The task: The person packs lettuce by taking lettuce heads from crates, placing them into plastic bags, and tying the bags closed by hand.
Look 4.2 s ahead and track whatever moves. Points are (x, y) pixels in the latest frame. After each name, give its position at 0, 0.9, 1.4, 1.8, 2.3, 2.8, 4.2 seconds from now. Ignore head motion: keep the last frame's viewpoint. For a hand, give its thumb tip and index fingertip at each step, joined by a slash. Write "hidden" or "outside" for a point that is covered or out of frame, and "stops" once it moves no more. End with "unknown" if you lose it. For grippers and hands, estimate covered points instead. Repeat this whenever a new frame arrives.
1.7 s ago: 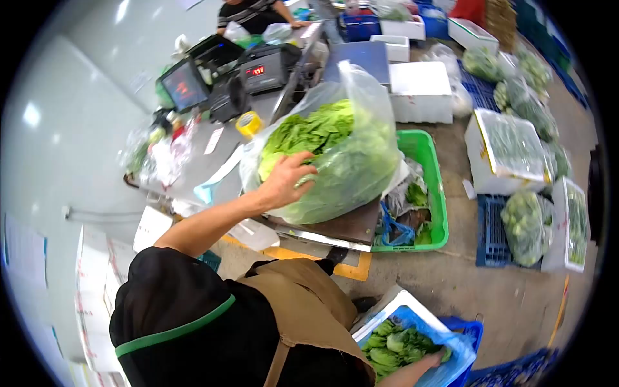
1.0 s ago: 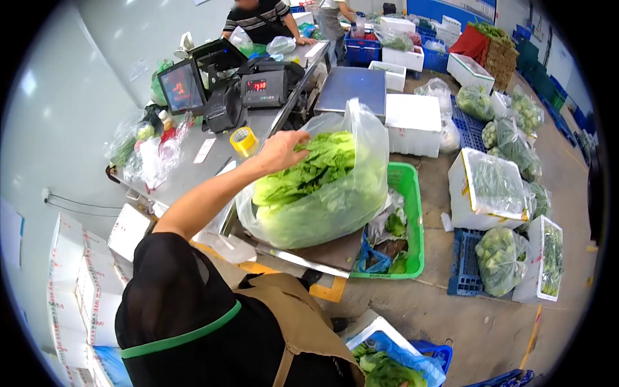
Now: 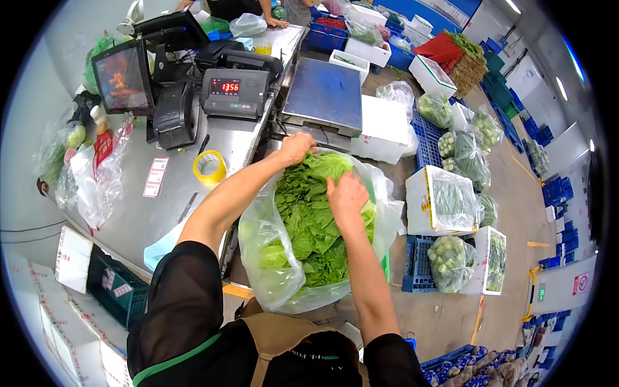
clear plastic bag of lettuce: (314, 232) (308, 238) (321, 252) (321, 252) (321, 252) (320, 232) (321, 228)
green lettuce head: (280, 252) (280, 252) (280, 252) (280, 252) (280, 252) (280, 252) (271, 230)
left hand: (318, 151)/(311, 149) (312, 176)/(306, 159) (334, 352)/(339, 342) (347, 364)/(349, 357) (267, 288)/(269, 278) (273, 256)/(279, 246) (260, 214)/(262, 208)
right hand: (327, 179)/(344, 181) (358, 246)/(358, 234) (371, 349)/(371, 344) (373, 349)/(374, 344) (388, 302)/(410, 287) (384, 180)/(385, 181) (244, 217)/(244, 206)

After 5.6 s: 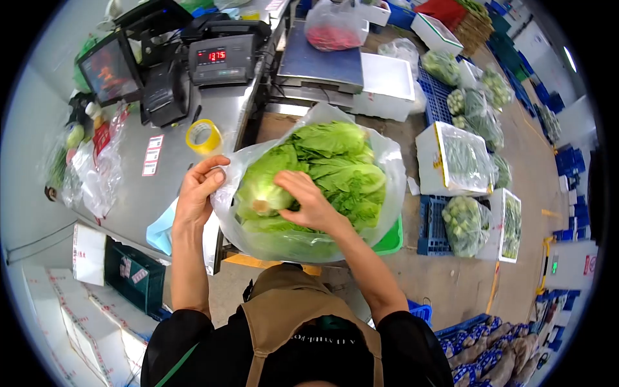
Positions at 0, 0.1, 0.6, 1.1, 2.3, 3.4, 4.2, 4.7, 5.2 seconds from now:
clear plastic bag of lettuce: (311, 189) (319, 189) (307, 189) (308, 188) (317, 193) (358, 216) stops
green lettuce head: (266, 184) (279, 178) (258, 186) (267, 184) (263, 178) (350, 172) (400, 305) (406, 361) (404, 368)
left hand: (225, 174)/(227, 159) (243, 184)/(244, 169) (216, 180)/(220, 166) (223, 183)/(222, 176) (221, 189)/(222, 185) (349, 196)/(346, 138) (420, 287)/(419, 274) (427, 360)/(426, 335) (400, 372)/(416, 360)
right hand: (282, 210)/(278, 182) (269, 204)/(264, 182) (247, 192)/(233, 172) (241, 180)/(235, 175) (259, 171)/(255, 162) (436, 210)/(448, 187) (343, 378)/(342, 377) (354, 345)/(349, 344) (322, 373)/(327, 381)

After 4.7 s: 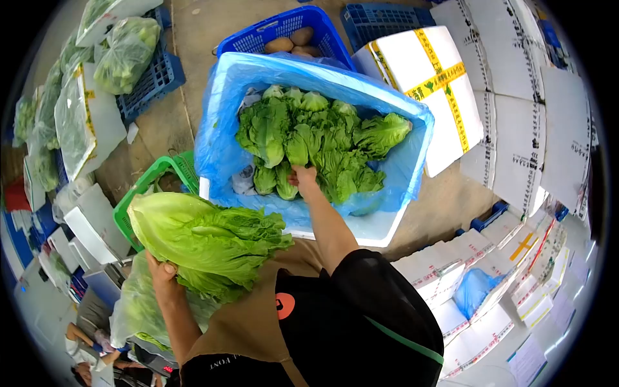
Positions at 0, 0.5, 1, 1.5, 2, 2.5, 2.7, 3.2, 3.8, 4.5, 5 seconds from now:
clear plastic bag of lettuce: (155, 310) (155, 310) (155, 310) (155, 310) (155, 310) (155, 310) (155, 310) (155, 310) (155, 310) (171, 336) (176, 351)
green lettuce head: (208, 242) (254, 170) (267, 151) (252, 145) (248, 141) (248, 141) (248, 141) hidden hidden hidden hidden
green lettuce head: (339, 177) (339, 177) (346, 172) (342, 184) (289, 181) (274, 175) (273, 175) (250, 192) (143, 328) (183, 367) (183, 367)
green lettuce head: (383, 134) (383, 134) (383, 134) (383, 134) (383, 134) (389, 129) (389, 134) (360, 165) (242, 271) (155, 341) (166, 382)
left hand: (166, 261)/(157, 225) (259, 187)/(234, 141) (263, 169)/(255, 134) (259, 158)/(241, 127) (280, 195)/(284, 158) (265, 189)/(257, 154) (265, 189)/(253, 154) (206, 191)/(224, 174) (131, 375)/(108, 343) (198, 386)/(198, 383) outside/(205, 386)
right hand: (293, 168)/(299, 165) (349, 202)/(365, 188) (336, 195)/(359, 174) (365, 173)/(347, 172) (308, 175)/(285, 183) (382, 124)/(400, 136) (389, 132)/(401, 132) (360, 160)/(369, 151) (129, 337)/(121, 312) (160, 339)/(156, 328) (157, 370)/(149, 370)

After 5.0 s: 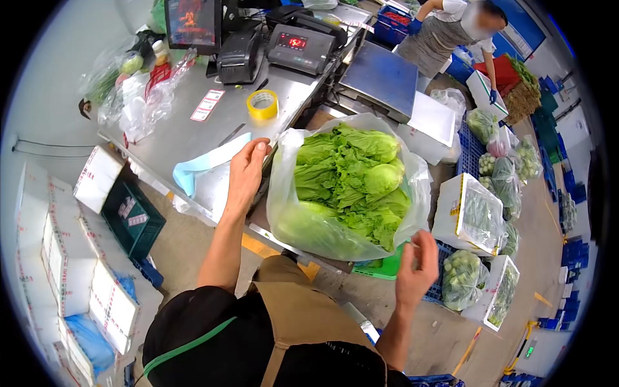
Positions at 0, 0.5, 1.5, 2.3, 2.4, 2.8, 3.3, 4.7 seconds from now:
clear plastic bag of lettuce: (346, 192) (346, 192) (353, 171) (349, 195) (360, 190) (367, 193) (346, 194) (317, 192)
left hand: (263, 144)/(268, 143) (258, 144)/(265, 142) (353, 153)/(368, 154) (360, 234)/(355, 229) (357, 217)/(350, 217) (349, 196)/(350, 196) (330, 192)/(330, 193) (345, 210)/(352, 206)
right hand: (409, 245)/(420, 232) (403, 215)/(450, 199) (436, 182)/(426, 183) (350, 218)/(341, 187) (353, 210)/(349, 192) (372, 212)/(363, 220) (370, 224)/(373, 234) (350, 210)/(351, 195)

